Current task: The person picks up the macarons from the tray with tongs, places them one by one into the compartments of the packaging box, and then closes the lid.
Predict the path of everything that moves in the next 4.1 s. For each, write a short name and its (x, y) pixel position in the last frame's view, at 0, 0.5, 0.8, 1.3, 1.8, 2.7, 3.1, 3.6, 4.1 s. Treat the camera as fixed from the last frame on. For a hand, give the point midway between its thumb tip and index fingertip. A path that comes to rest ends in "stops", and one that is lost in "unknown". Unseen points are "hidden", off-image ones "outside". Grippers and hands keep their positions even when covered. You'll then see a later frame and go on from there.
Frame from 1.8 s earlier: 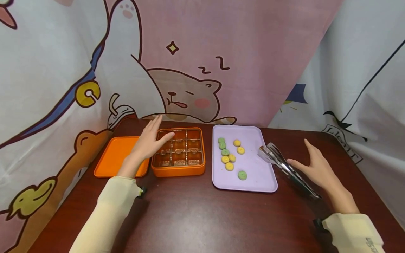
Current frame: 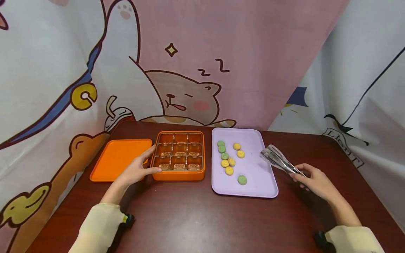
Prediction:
metal tongs: (288, 167) (269, 171) (264, 172) (258, 168) (256, 167) (257, 165) (253, 165) (241, 164) (228, 166)
right hand: (297, 172) (279, 176) (274, 177) (266, 173) (266, 171) (268, 171) (263, 173) (251, 172) (238, 174)

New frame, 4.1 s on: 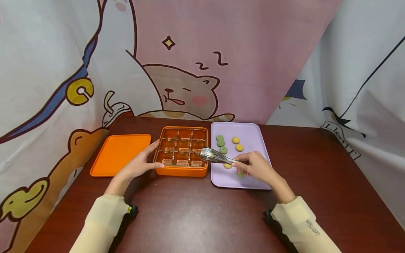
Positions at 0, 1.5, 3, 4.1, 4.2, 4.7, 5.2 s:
metal tongs: (227, 160) (223, 157) (271, 180) (267, 175) (267, 175) (255, 167) (230, 155)
right hand: (237, 167) (231, 163) (280, 184) (277, 179) (276, 179) (266, 175) (241, 162)

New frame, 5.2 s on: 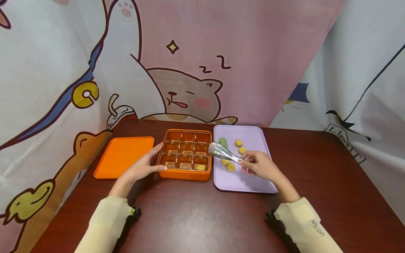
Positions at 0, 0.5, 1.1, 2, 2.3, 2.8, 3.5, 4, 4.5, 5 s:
metal tongs: (234, 158) (225, 154) (226, 152) (251, 162) (256, 167) (262, 174) (258, 174) (256, 173) (258, 172) (260, 167)
yellow macaron: (230, 167) (230, 167) (230, 167) (230, 167) (230, 167) (230, 167) (228, 169) (228, 164) (230, 161) (233, 154)
right hand: (244, 165) (235, 159) (235, 157) (260, 167) (264, 172) (267, 178) (265, 180) (263, 180) (265, 177) (268, 173)

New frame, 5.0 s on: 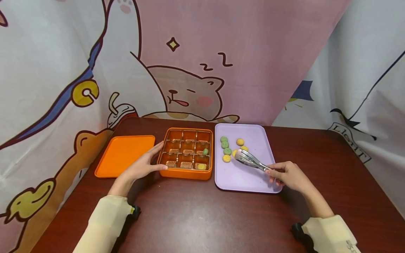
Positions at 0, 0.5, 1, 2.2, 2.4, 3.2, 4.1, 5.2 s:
metal tongs: (261, 167) (258, 160) (250, 155) (233, 145) (231, 145) (230, 144) (232, 144) (246, 150)
yellow macaron: (235, 153) (232, 147) (225, 142) (210, 134) (208, 133) (206, 132) (206, 142) (206, 142)
right hand: (270, 173) (267, 166) (259, 160) (242, 150) (239, 149) (237, 147) (239, 146) (252, 154)

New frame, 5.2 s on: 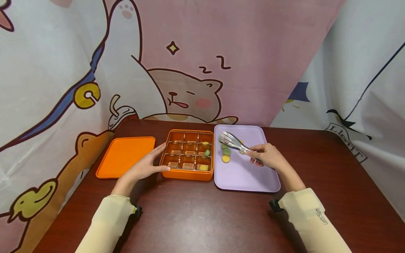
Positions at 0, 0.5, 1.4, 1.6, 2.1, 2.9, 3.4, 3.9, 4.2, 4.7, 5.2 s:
metal tongs: (245, 150) (250, 154) (254, 162) (254, 164) (252, 165) (250, 165) (246, 163) (244, 161) (244, 161) (246, 161) (249, 160)
yellow macaron: (226, 159) (226, 159) (226, 159) (226, 159) (226, 159) (222, 155) (219, 153) (218, 151) (218, 151) (220, 151) (223, 148)
right hand: (251, 154) (258, 157) (263, 166) (263, 168) (262, 170) (260, 170) (255, 167) (253, 166) (253, 167) (256, 166) (257, 165)

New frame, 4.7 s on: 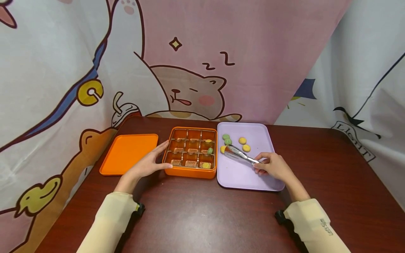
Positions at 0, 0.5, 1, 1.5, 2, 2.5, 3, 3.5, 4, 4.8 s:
metal tongs: (249, 160) (252, 158) (254, 157) (253, 156) (249, 156) (244, 156) (237, 157) (230, 159) (224, 161) (220, 162)
yellow macaron: (223, 149) (226, 146) (227, 145) (226, 143) (222, 142) (216, 143) (209, 144) (201, 147) (195, 151) (192, 164)
right hand: (259, 165) (260, 163) (263, 163) (262, 162) (259, 162) (254, 162) (248, 161) (239, 164) (234, 166) (230, 168)

